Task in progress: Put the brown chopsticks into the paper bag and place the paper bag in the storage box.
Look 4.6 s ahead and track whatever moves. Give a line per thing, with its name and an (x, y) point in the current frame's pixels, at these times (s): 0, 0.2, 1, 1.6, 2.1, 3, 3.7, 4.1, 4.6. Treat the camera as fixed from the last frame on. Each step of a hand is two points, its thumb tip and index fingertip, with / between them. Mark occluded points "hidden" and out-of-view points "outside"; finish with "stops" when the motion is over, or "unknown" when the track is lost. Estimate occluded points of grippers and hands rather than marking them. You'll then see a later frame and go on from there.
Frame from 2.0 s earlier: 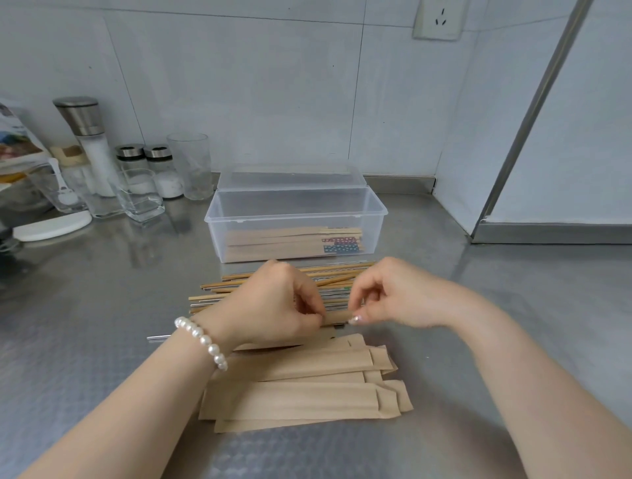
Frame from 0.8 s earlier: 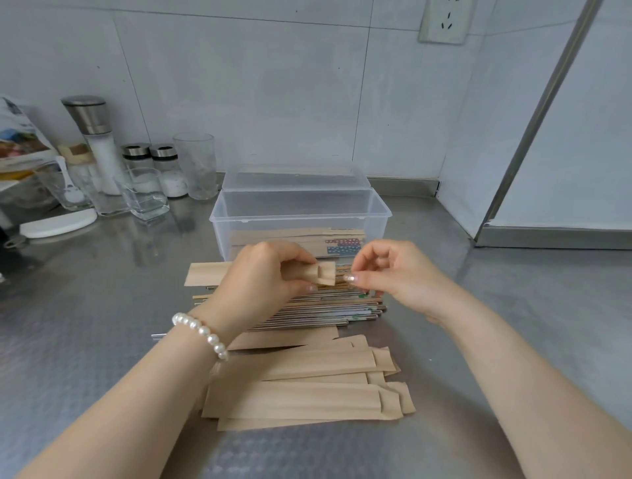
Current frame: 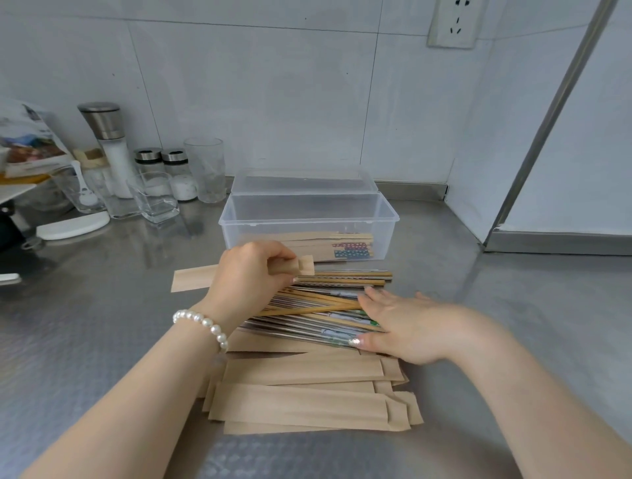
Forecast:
brown paper sleeve: (242, 274) (246, 275) (248, 277) (250, 277) (261, 285) stops
light brown wooden chopstick: hidden hidden (319, 295) (315, 295) (311, 292) (410, 248) (402, 251) (315, 282) (314, 284)
left hand: (295, 277)/(295, 257) (298, 281)/(298, 260) (299, 284)/(302, 265) (302, 286)/(301, 266) (313, 298)/(315, 273) (314, 301)/(315, 271) (314, 295)/(315, 268) stops
right hand: (355, 338)/(356, 289) (341, 329)/(354, 281) (368, 305)/(390, 289) (376, 296)/(369, 290) (372, 289)/(373, 289) (492, 217)/(494, 217) (455, 220)/(464, 225) (388, 274)/(396, 270) (381, 286)/(384, 280)

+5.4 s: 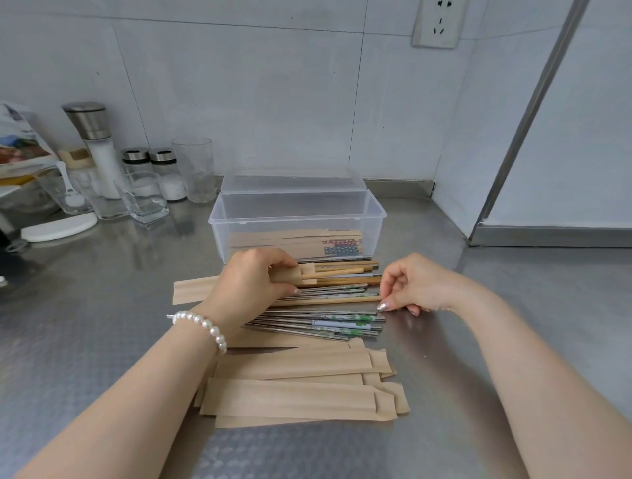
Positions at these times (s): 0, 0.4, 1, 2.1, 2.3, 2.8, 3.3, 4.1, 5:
brown paper sleeve: (244, 283) (247, 285) (247, 284) (242, 282) (243, 281) (250, 283) (254, 283) (297, 203) (288, 236)
light brown wooden chopstick: (291, 278) (298, 281) (297, 279) (294, 271) (295, 272) (298, 277) (303, 280) (325, 202) hidden
light brown wooden chopstick: (308, 301) (307, 299) (330, 269) (391, 243) (382, 246) (307, 271) (305, 274) (324, 199) hidden
left hand: (297, 288)/(298, 265) (301, 292)/(300, 267) (302, 291)/(301, 266) (298, 285)/(296, 260) (298, 285)/(297, 260) (304, 287)/(304, 262) (307, 288)/(309, 261) (286, 254)/(279, 222) (307, 277)/(307, 262)
right hand: (378, 309)/(385, 300) (373, 299)/(379, 294) (405, 239)/(407, 235) (469, 216)/(481, 214) (453, 216)/(465, 215) (375, 255)/(382, 247) (358, 260)/(364, 254) (394, 191)/(394, 193) (371, 259)/(375, 253)

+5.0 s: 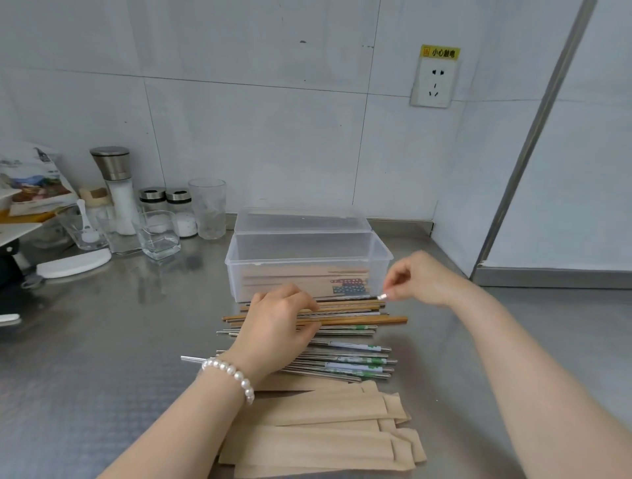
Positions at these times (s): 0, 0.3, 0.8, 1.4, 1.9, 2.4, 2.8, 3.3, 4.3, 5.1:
long brown wooden chopstick: (316, 319) (314, 319) (308, 320) (310, 320) (295, 318) (281, 315) (285, 313) (291, 313) (283, 309) (282, 299)
long brown wooden chopstick: (320, 322) (317, 321) (311, 323) (313, 323) (298, 320) (277, 318) (280, 316) (291, 316) (285, 312) (286, 304)
pair of brown wooden chopsticks: (316, 306) (316, 306) (316, 306) (316, 306) (316, 306) (316, 306) (317, 310) (314, 307) (298, 312) (296, 312)
left hand: (320, 318)/(320, 303) (322, 323)/(321, 310) (330, 328)/(326, 318) (331, 328)/(327, 318) (337, 322)/(331, 304) (325, 307)/(308, 303) (325, 306)/(311, 303) (328, 310)/(318, 305) (304, 301)/(309, 297) (277, 317)/(291, 307)
right hand: (380, 300)/(384, 295) (396, 331)/(400, 316) (374, 326)/(377, 317) (370, 325)/(378, 322) (365, 311)/(372, 314) (379, 302)/(378, 301) (373, 307)/(377, 304) (370, 306)/(371, 307) (383, 299)/(380, 299) (381, 300)/(379, 294)

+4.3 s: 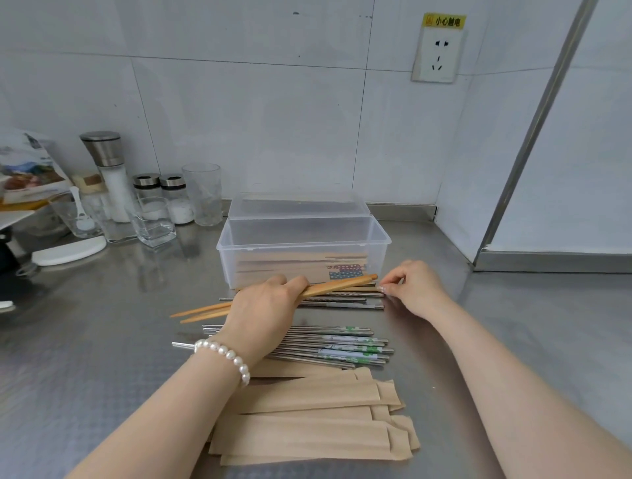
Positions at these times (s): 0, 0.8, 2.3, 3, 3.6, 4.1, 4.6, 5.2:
long brown wooden chopstick: (276, 295) (274, 285) (401, 248) (407, 242) (409, 240) (411, 242) stops
long brown wooden chopstick: (278, 298) (279, 290) (394, 248) (414, 242) (415, 240) (406, 242) stops
pair of brown wooden chopsticks: (288, 297) (285, 297) (427, 249) (433, 243) (433, 239) (431, 243) (425, 245) (426, 247)
left hand: (297, 287)/(303, 283) (270, 304)/(283, 293) (410, 232)/(421, 220) (432, 192)/(447, 187) (432, 152)/(451, 150) (416, 171)/(427, 144) (429, 153)/(435, 142) (442, 143)/(447, 127)
right hand: (381, 284)/(378, 284) (377, 285)/(374, 279) (353, 273)/(375, 282) (365, 275)/(373, 287) (370, 260)/(379, 289) (367, 271)/(381, 282) (371, 261)/(376, 283) (370, 253)/(378, 286)

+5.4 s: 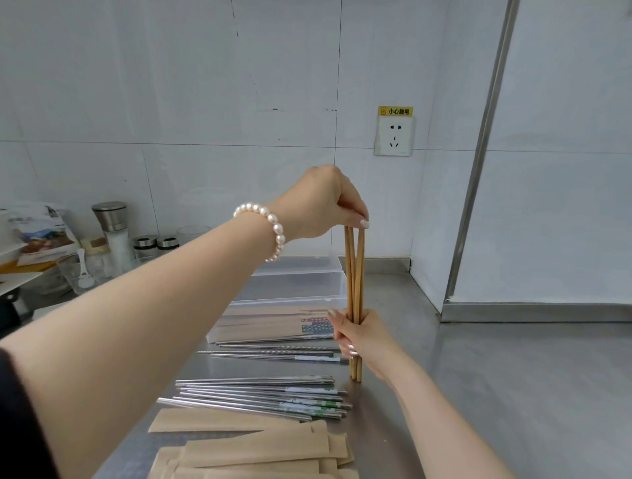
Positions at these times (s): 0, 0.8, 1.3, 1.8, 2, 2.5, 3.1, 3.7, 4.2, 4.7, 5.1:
brown paper sleeve: (229, 421) (229, 421) (229, 421) (229, 421) (229, 421) (229, 421) (229, 421) (229, 421) (229, 421) (235, 418) (238, 394)
long brown wooden chopstick: (358, 299) (319, 297) (259, 315) (266, 304) (265, 306) (265, 309) (274, 338) (273, 369) (268, 375) stops
long brown wooden chopstick: (354, 299) (321, 307) (259, 322) (259, 303) (256, 306) (255, 310) (261, 338) (265, 383) (241, 384) stops
pair of brown wooden chopsticks: (354, 306) (335, 297) (331, 322) (299, 339) (297, 348) (288, 338) stops
bunch of metal chopsticks: (263, 397) (263, 397) (263, 397) (263, 397) (263, 397) (248, 398) (245, 362) (238, 360) stops
left hand: (366, 219)/(367, 213) (290, 220)/(291, 209) (187, 270)/(191, 270) (184, 294)/(187, 292) (186, 294)/(189, 294) (184, 296)/(187, 297) (196, 315)/(200, 315) (201, 374)/(203, 369) (255, 392)/(247, 378) (265, 408)/(275, 401) (264, 386)/(285, 373)
right hand: (324, 311)/(335, 338) (330, 300)/(325, 326) (328, 326)/(321, 332) (305, 339)/(303, 327) (303, 341)/(300, 321) (287, 413)/(301, 390) (308, 364)/(317, 365) (325, 352)/(324, 351) (309, 408)/(308, 395) (296, 408)/(302, 395) (290, 388)/(287, 391)

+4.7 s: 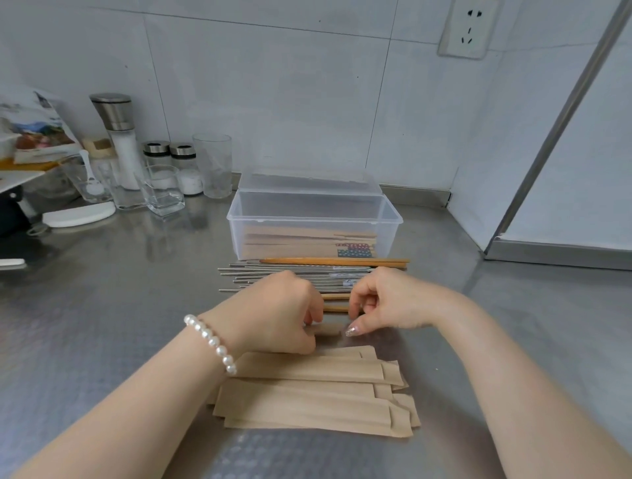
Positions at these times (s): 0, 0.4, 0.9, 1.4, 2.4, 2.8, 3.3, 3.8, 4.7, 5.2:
brown paper sleeve: (272, 336) (274, 314) (279, 302) (278, 289) (253, 274) (240, 274) (254, 281) (258, 285) (269, 295) (238, 281)
long brown wooden chopstick: (328, 296) (328, 296) (328, 296) (328, 296) (338, 276) (392, 274) (365, 290) (336, 291) (298, 297) (274, 278)
left hand: (312, 330)/(319, 324) (309, 308)/(329, 298) (332, 315)/(338, 289) (328, 301)/(332, 277) (297, 277)/(301, 256) (285, 281)/(289, 257) (299, 294)/(303, 269) (311, 296)/(314, 273) (324, 305)/(328, 281) (290, 284)/(293, 261)
right hand: (341, 332)/(348, 320) (337, 312)/(337, 315) (339, 303)/(351, 312) (342, 289)/(350, 293) (406, 280)/(401, 281) (458, 286)/(436, 280) (417, 287)/(414, 294) (385, 287)/(382, 298) (339, 285)/(316, 266) (378, 294)/(380, 293)

